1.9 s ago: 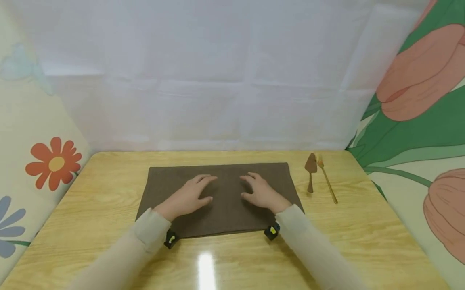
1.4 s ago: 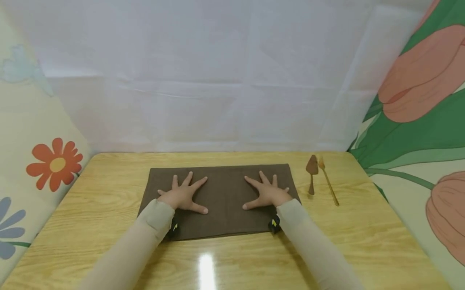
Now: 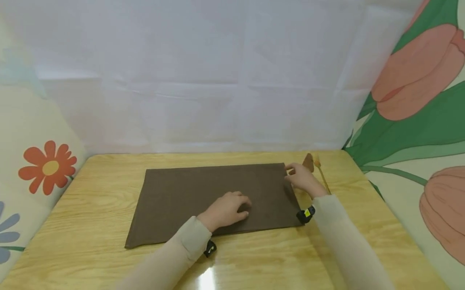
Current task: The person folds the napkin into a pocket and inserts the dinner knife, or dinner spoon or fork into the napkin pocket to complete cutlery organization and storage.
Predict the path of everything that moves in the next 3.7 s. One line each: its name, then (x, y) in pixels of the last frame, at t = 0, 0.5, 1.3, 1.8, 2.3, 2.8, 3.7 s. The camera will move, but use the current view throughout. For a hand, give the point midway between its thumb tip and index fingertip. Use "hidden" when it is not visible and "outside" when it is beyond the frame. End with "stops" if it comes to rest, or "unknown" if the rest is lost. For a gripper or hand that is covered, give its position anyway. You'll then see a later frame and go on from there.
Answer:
left hand: (235, 210) (266, 227) (264, 215) (257, 206) (261, 198) (251, 180) unknown
right hand: (269, 171) (270, 167) (271, 168) (268, 162) (266, 159) (268, 156) unknown

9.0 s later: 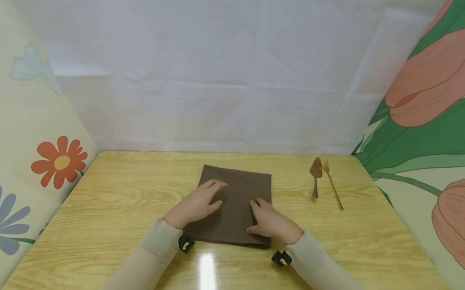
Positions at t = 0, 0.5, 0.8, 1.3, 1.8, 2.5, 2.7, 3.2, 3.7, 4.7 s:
brown cloth napkin: (232, 205) (232, 205) (232, 205) (232, 203) (230, 201) (231, 198) (231, 199) (232, 199) (232, 198) (232, 193)
right hand: (234, 213) (228, 218) (226, 220) (223, 216) (223, 211) (226, 201) (226, 199) (227, 197) (223, 209) (226, 201)

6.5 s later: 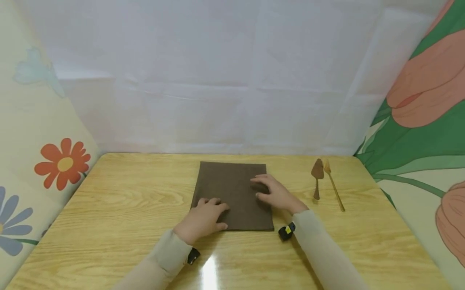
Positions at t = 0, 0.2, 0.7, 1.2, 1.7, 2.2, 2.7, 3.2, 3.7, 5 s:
left hand: (214, 215) (221, 219) (236, 225) (232, 218) (227, 208) (225, 200) (221, 190) (210, 176) (199, 165) (187, 170)
right hand: (238, 186) (248, 182) (253, 195) (253, 200) (250, 190) (246, 188) (245, 183) (246, 174) (243, 165) (235, 167)

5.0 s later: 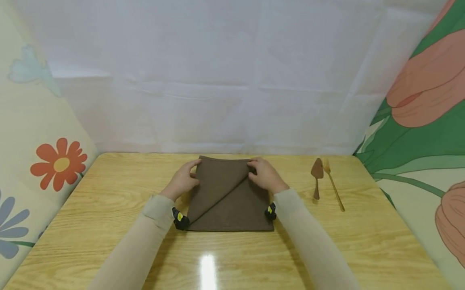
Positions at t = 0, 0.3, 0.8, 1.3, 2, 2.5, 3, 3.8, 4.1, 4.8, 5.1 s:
left hand: (185, 170) (186, 168) (205, 181) (204, 198) (201, 203) (187, 218) (179, 228) (172, 194) (174, 173) (177, 169) (180, 167)
right hand: (234, 167) (232, 169) (227, 172) (225, 180) (221, 189) (227, 181) (230, 177) (224, 185) (213, 191) (183, 219) (182, 226)

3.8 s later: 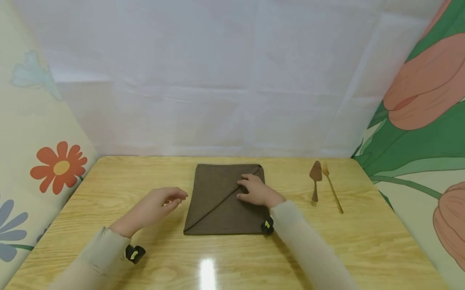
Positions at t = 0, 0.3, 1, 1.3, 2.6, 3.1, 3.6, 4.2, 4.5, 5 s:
brown cloth napkin: (229, 198) (229, 198) (229, 198) (229, 198) (230, 198) (230, 198) (229, 198) (229, 198) (229, 198) (216, 188)
left hand: (171, 197) (173, 176) (176, 171) (179, 169) (187, 170) (187, 170) (185, 170) (182, 171) (183, 169) (177, 154)
right hand: (223, 188) (212, 194) (182, 221) (181, 229) (182, 230) (178, 230) (179, 220) (182, 228) (184, 225) (183, 206)

